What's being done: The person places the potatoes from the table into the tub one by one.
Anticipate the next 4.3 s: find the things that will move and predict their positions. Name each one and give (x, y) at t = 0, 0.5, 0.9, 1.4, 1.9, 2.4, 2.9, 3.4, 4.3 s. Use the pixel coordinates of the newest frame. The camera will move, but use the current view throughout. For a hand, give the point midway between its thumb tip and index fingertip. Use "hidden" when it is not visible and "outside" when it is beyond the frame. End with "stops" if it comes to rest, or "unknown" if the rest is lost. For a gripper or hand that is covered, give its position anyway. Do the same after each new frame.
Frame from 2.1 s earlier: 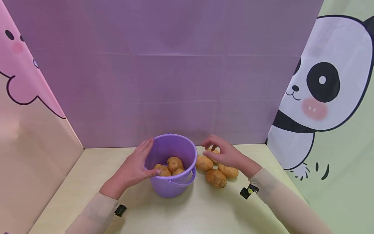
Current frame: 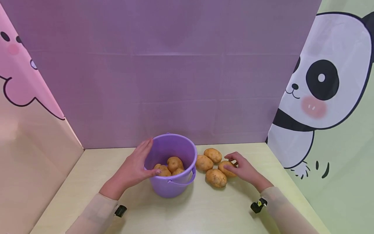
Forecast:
large yellow-brown potato: (228, 169) (227, 168) (226, 169) (226, 169) (227, 169) (228, 167) (229, 161) (225, 154) (216, 145)
right hand: (218, 161) (217, 162) (215, 163) (215, 164) (215, 165) (217, 162) (218, 156) (214, 150) (205, 143)

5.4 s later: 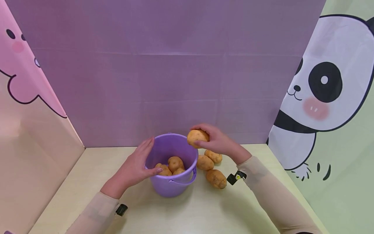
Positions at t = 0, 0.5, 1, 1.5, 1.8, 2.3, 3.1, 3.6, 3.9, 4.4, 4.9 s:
large yellow-brown potato: (198, 138) (189, 139) (184, 143) (181, 145) (178, 148) (176, 151) (177, 154) (179, 161) stops
right hand: (187, 136) (179, 138) (173, 142) (170, 144) (168, 147) (166, 150) (168, 154) (170, 151) (175, 147) (192, 148) (204, 158)

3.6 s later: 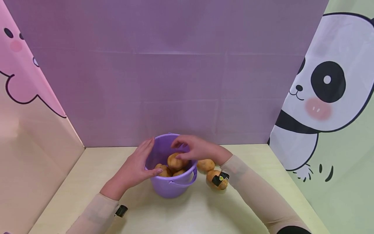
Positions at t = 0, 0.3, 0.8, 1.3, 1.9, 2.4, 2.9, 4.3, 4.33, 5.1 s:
speckled brown potato: (217, 179) (217, 179) (217, 179) (217, 179) (217, 179) (215, 179) (214, 178) (215, 172) (215, 171) (214, 164)
right hand: (170, 152) (176, 148) (192, 148) (205, 158) (207, 169) (206, 172) (206, 174) (205, 170) (205, 169) (204, 161)

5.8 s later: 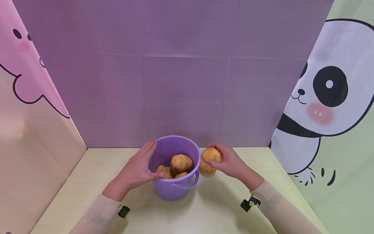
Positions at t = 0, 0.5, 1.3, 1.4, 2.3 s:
speckled brown potato: (212, 156) (204, 150) (184, 150) (182, 151) (171, 157)
right hand: (200, 155) (193, 150) (174, 150) (172, 151) (163, 158)

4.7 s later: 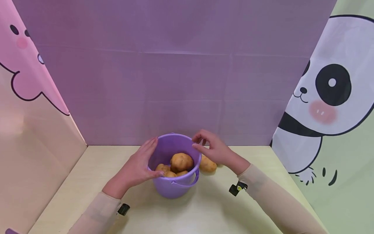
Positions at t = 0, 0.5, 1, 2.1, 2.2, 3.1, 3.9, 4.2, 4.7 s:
right hand: (188, 145) (200, 145) (207, 146) (207, 147) (207, 147) (204, 149) (203, 151) (204, 150) (205, 148)

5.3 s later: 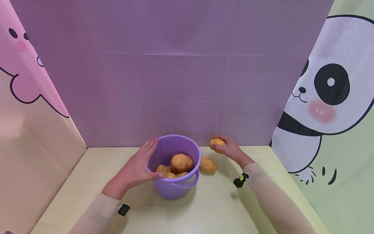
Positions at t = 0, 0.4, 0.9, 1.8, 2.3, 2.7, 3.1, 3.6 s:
small oval yellow potato: (217, 144) (216, 139) (213, 136) (202, 132) (196, 132) (190, 132) (184, 134) (179, 136)
right hand: (206, 142) (205, 138) (201, 134) (190, 131) (184, 131) (179, 132) (173, 134) (169, 138)

